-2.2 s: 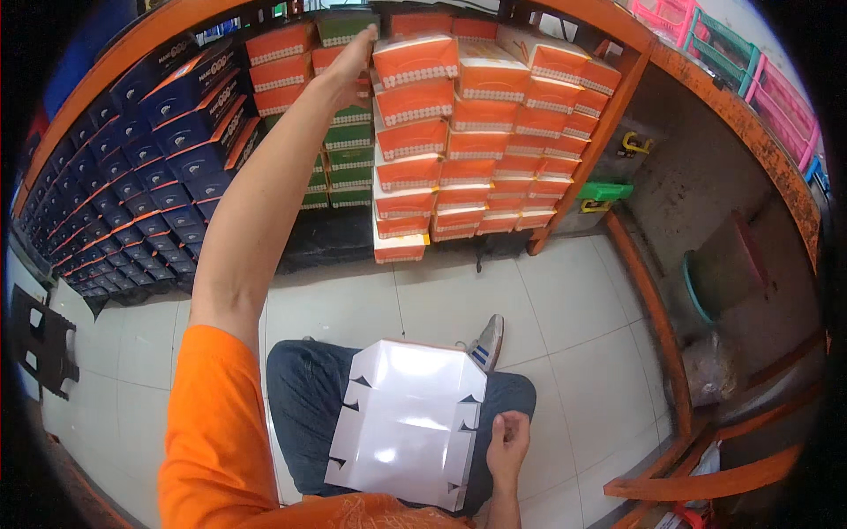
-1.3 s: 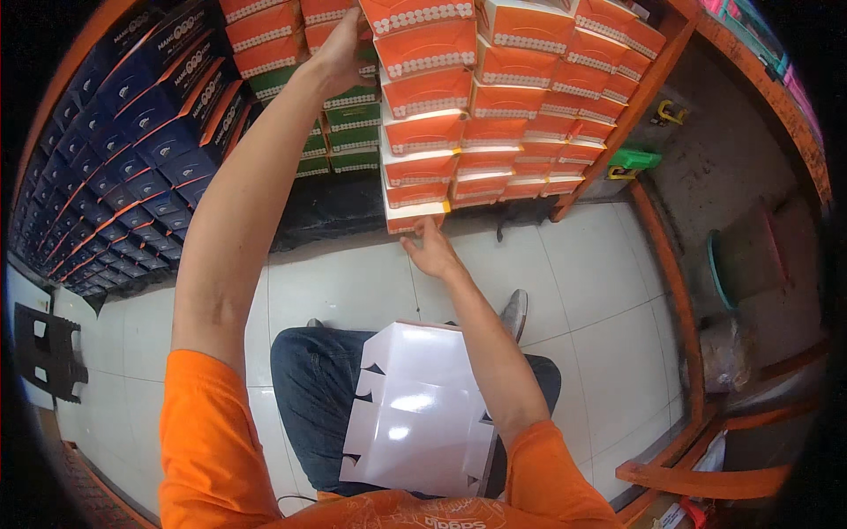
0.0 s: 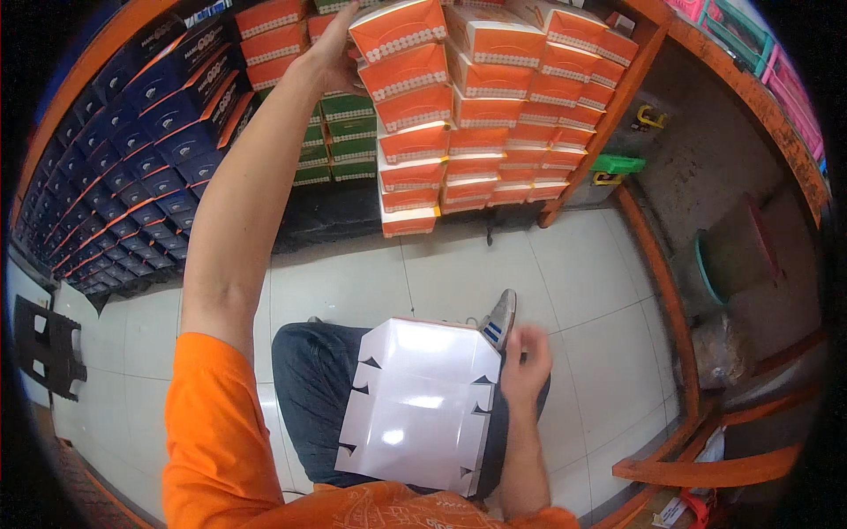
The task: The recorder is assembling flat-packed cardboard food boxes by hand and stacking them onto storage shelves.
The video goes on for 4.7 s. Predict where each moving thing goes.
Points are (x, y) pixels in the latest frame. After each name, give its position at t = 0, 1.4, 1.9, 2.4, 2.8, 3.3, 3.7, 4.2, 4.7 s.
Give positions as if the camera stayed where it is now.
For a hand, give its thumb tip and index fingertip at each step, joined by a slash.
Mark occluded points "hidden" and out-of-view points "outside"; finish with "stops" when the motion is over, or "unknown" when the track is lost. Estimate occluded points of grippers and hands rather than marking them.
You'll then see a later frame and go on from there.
orange and white food box: (398, 29) (315, 209) (299, 206) (293, 228) stops
orange and white food box: (405, 71) (337, 156) (352, 201) (345, 229) stops
orange and white food box: (413, 108) (413, 108) (413, 108) (413, 108) (402, 96) (303, 162) (302, 158) (292, 182) (294, 183)
orange and white food box: (414, 143) (414, 143) (414, 143) (414, 143) (406, 142) (317, 208) (349, 194) (353, 180) (352, 175)
left hand: (366, 2)/(388, 35) (345, 240)/(316, 208) (324, 231)/(311, 213) (349, 183)/(334, 167) (374, 85)/(390, 94) (307, 170)/(284, 154) (342, 165)/(299, 135) (324, 199)/(294, 171) (322, 196)/(298, 173)
right hand: (512, 333)/(515, 330) (336, 187)/(361, 165) (365, 222)/(383, 212) (417, 190)/(439, 179) (423, 84)/(441, 87) (307, 210)/(343, 164) (328, 202)/(368, 197) (370, 199)/(395, 207) (346, 220)/(357, 214)

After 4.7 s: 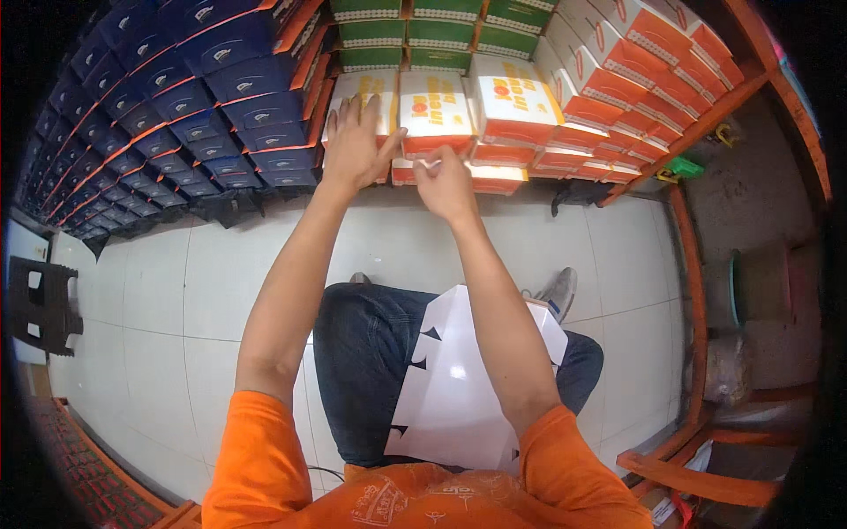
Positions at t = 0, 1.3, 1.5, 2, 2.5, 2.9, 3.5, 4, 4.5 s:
printed cardboard food box: (457, 384) (479, 374) (482, 374) (487, 369) (486, 374) (518, 350) (526, 351) (502, 396) (500, 396)
left hand: (397, 131)/(367, 98) (527, 406)/(523, 369) (505, 393)/(502, 400) (512, 432)/(515, 427) (511, 428)/(508, 429) (538, 407)/(535, 390) (556, 415)/(560, 372) (471, 416)/(465, 426) (472, 416)/(460, 429)
right hand: (421, 163)/(435, 158) (584, 307)/(581, 307) (579, 377)/(576, 380) (503, 426)/(514, 428) (512, 426)/(523, 431) (544, 462)/(566, 446) (560, 413)/(573, 403) (525, 407)/(532, 384) (515, 405)/(521, 386)

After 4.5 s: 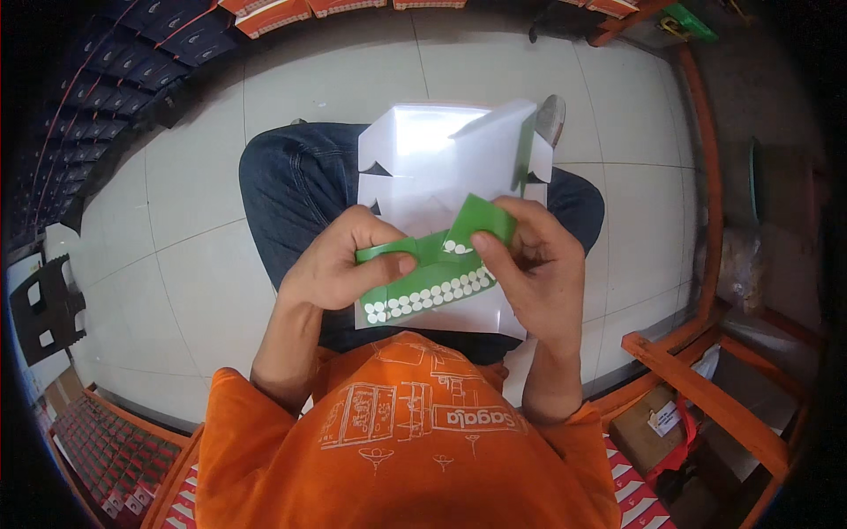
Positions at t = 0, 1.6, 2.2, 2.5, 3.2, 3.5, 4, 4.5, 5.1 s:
printed cardboard food box: (447, 231) (438, 229) (437, 234) (433, 227) (437, 195) (442, 216) (448, 218) (384, 220) (437, 257)
left hand: (408, 262)/(397, 282) (431, 268)/(410, 279) (455, 287)/(463, 268) (439, 277)/(435, 284) (406, 152)/(435, 143) (447, 192)/(455, 177) (467, 240)/(467, 203) (306, 301)/(344, 163) (408, 322)/(438, 176)
right hand: (474, 247)/(482, 220) (461, 285)/(471, 244) (518, 276)/(540, 226) (490, 270)/(495, 251) (462, 298)/(489, 212) (473, 249)/(486, 207) (483, 265)/(485, 178) (482, 245)/(491, 214) (510, 303)/(447, 244)

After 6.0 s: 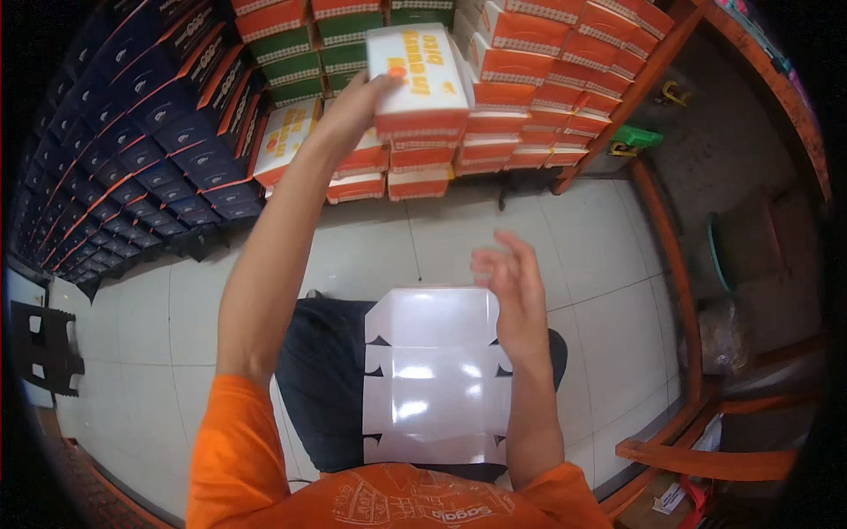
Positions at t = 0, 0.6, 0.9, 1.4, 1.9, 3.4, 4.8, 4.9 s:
printed cardboard food box: (437, 377) (437, 377) (439, 378) (444, 345) (481, 337) (417, 395) (430, 386) (429, 385)
left hand: (395, 85)/(383, 80) (489, 333)/(471, 283) (498, 430)/(487, 371) (464, 379)/(472, 377) (481, 445)/(490, 408) (414, 442)/(415, 440) (426, 357)/(429, 340) (428, 354)/(431, 336)
right hand: (498, 263)/(498, 236) (552, 386)/(541, 385) (565, 389)/(548, 390) (483, 447)/(495, 434) (489, 417)/(503, 412) (444, 438)/(439, 423) (464, 430)/(471, 381) (465, 422)/(469, 379)

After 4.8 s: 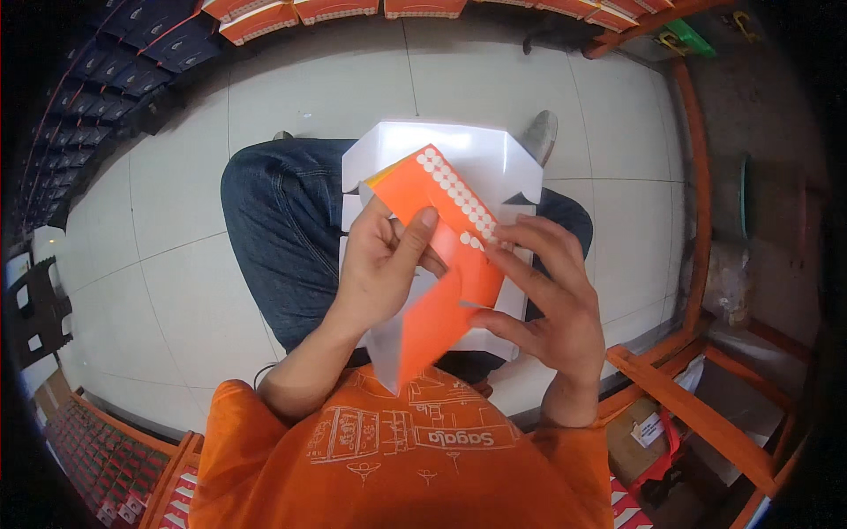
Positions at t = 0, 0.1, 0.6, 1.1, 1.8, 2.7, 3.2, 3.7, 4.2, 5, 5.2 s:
printed cardboard food box: (437, 258) (434, 256) (443, 262) (444, 260) (417, 297) (380, 258) outside outside stops
printed cardboard food box: (476, 165) (476, 165) (476, 165) (476, 165) (476, 165) (476, 165) (476, 165) (476, 165) (436, 241) (413, 175) (508, 170)
left hand: (427, 211)/(432, 187) (430, 207)/(435, 182) (462, 242)/(468, 214) (406, 285)/(424, 261) (368, 346)/(409, 218) (335, 234)/(334, 202) outside (389, 1)/outside (495, 293)/(493, 241) (515, 313)/(516, 248) (497, 348)/(526, 293)
right hand: (474, 322)/(492, 253) (475, 311)/(488, 250) (498, 295)/(499, 249) (475, 310)/(499, 218) (440, 378)/(451, 263) (439, 263)/(440, 217) outside (592, 232)/(584, 225) (605, 263)/(586, 254) (544, 304)/(551, 297) (531, 296)/(545, 292)

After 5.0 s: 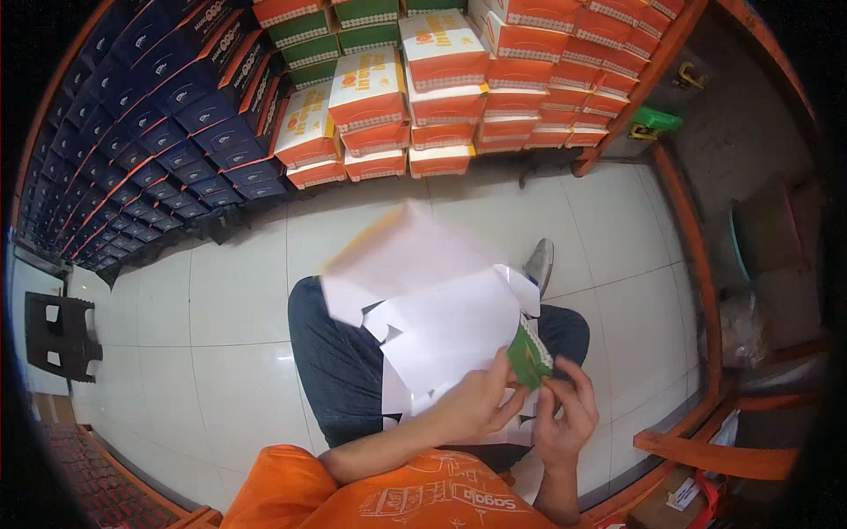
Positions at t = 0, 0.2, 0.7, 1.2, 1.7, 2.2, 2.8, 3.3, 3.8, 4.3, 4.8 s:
printed cardboard food box: (437, 304) (497, 295) (478, 341) (445, 366) (450, 387) (449, 370) (440, 366) (443, 360) (430, 381) (429, 388) (414, 381)
left hand: (520, 401)/(517, 352) (503, 423)/(522, 381) (430, 387)/(423, 397) (442, 404)/(440, 403) (451, 427)/(467, 408) (437, 426)/(466, 387) (427, 346)/(443, 330) (431, 333)/(441, 327) (442, 367)/(442, 350) (453, 406)/(457, 374) (326, 349)/(336, 325)
right hand: (543, 391)/(547, 385) (531, 386)/(543, 382) (496, 363)/(509, 340) (473, 432)/(478, 384) (475, 417)/(500, 375) (475, 424)/(464, 409) (463, 425)/(485, 377) (465, 419)/(483, 366) (462, 389)/(466, 367) (451, 422)/(445, 349) (486, 386)/(492, 364)

